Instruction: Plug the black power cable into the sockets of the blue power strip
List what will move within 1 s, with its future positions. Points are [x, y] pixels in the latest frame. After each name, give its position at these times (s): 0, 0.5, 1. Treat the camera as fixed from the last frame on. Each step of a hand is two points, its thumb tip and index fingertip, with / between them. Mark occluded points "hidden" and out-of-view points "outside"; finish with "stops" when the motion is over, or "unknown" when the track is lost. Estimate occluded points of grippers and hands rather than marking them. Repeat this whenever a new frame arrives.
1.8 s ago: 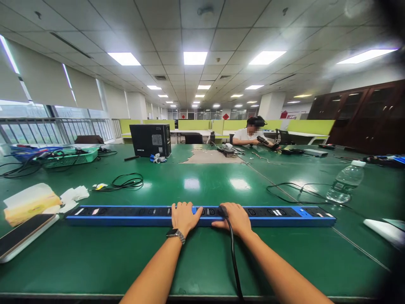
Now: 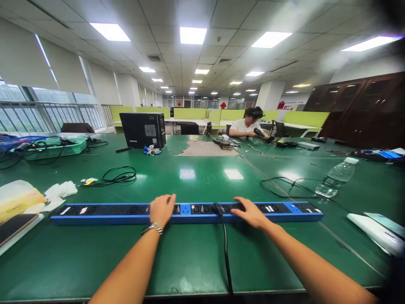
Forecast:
left hand: [173, 196]/[171, 200] [123, 195]/[120, 203] [126, 196]/[122, 207]
right hand: [232, 208]/[233, 198] [252, 200]/[254, 207] [253, 196]/[254, 206]

